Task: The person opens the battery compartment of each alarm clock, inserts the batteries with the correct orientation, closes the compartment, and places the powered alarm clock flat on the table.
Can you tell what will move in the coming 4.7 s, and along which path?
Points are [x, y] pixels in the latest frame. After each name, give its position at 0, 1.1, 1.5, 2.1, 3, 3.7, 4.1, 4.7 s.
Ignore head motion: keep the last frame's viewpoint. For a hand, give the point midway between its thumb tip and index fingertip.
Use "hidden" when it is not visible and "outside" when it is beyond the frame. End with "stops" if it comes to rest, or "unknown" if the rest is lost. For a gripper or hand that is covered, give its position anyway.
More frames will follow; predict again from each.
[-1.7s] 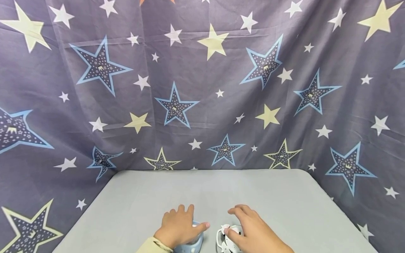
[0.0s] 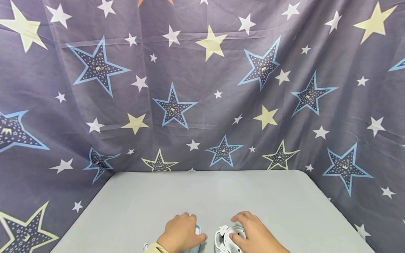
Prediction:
light blue square alarm clock: [190, 242] [188, 239] [189, 237] [191, 234] [195, 232] [194, 233] [195, 236] [188, 240]
left hand: [195, 229] [192, 226] [192, 223] [194, 214] [195, 218] [194, 223] [192, 228] [183, 240]

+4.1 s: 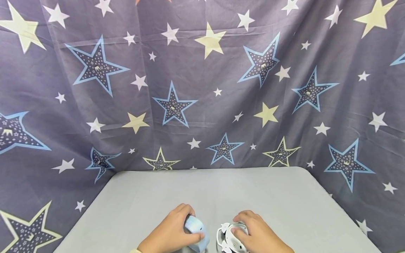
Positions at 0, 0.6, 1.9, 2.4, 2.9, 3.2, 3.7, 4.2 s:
light blue square alarm clock: [196, 234] [190, 238] stops
left hand: [194, 226] [185, 237] [191, 240] [190, 240] [190, 240] [191, 239] [190, 240] [186, 238]
right hand: [227, 224] [226, 224] [226, 226] [225, 227] [224, 227] [224, 224] [216, 223] [208, 223]

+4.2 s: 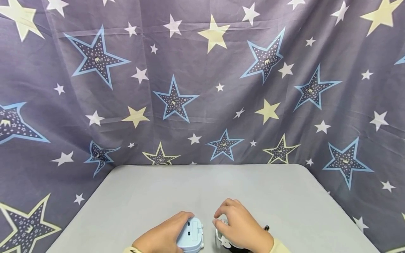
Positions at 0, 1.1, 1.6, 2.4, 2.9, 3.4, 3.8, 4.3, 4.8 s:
black and white round alarm clock: [232, 235] [242, 230] stops
right hand: [209, 219] [198, 231] [196, 234] [195, 235] [195, 235] [193, 235] [192, 235] [193, 233] [193, 231]

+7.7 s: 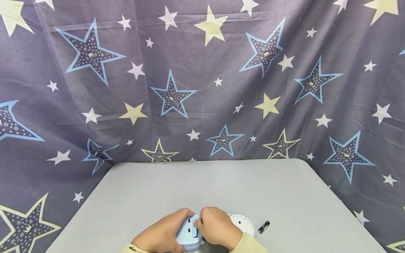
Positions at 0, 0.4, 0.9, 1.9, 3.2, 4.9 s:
light blue battery cover: [194, 231] [194, 231] [195, 232] [200, 237] [204, 245] [203, 250]
right hand: [193, 223] [192, 223] [193, 223] [199, 230] [204, 244] outside

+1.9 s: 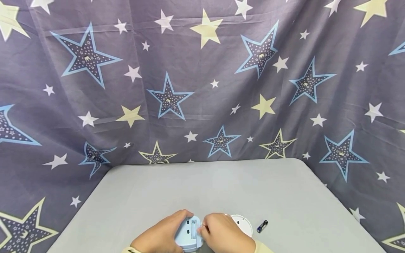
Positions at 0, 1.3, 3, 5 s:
light blue battery cover: [199, 238] [203, 246] [202, 251] [202, 250]
right hand: [197, 231] [203, 245] outside outside

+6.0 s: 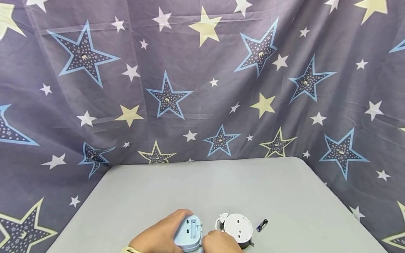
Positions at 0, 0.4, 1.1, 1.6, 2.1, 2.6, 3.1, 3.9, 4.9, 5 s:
white battery: hidden hidden hidden [149, 247] [149, 247] [149, 247] [150, 246] [157, 228] [165, 212] [165, 211]
left hand: [183, 231] [183, 229] [167, 223] [161, 225] [158, 228] [152, 233] [148, 235] [154, 221] [163, 206] [163, 205]
right hand: [201, 252] outside [198, 249] [195, 233] [195, 231] [194, 235] stops

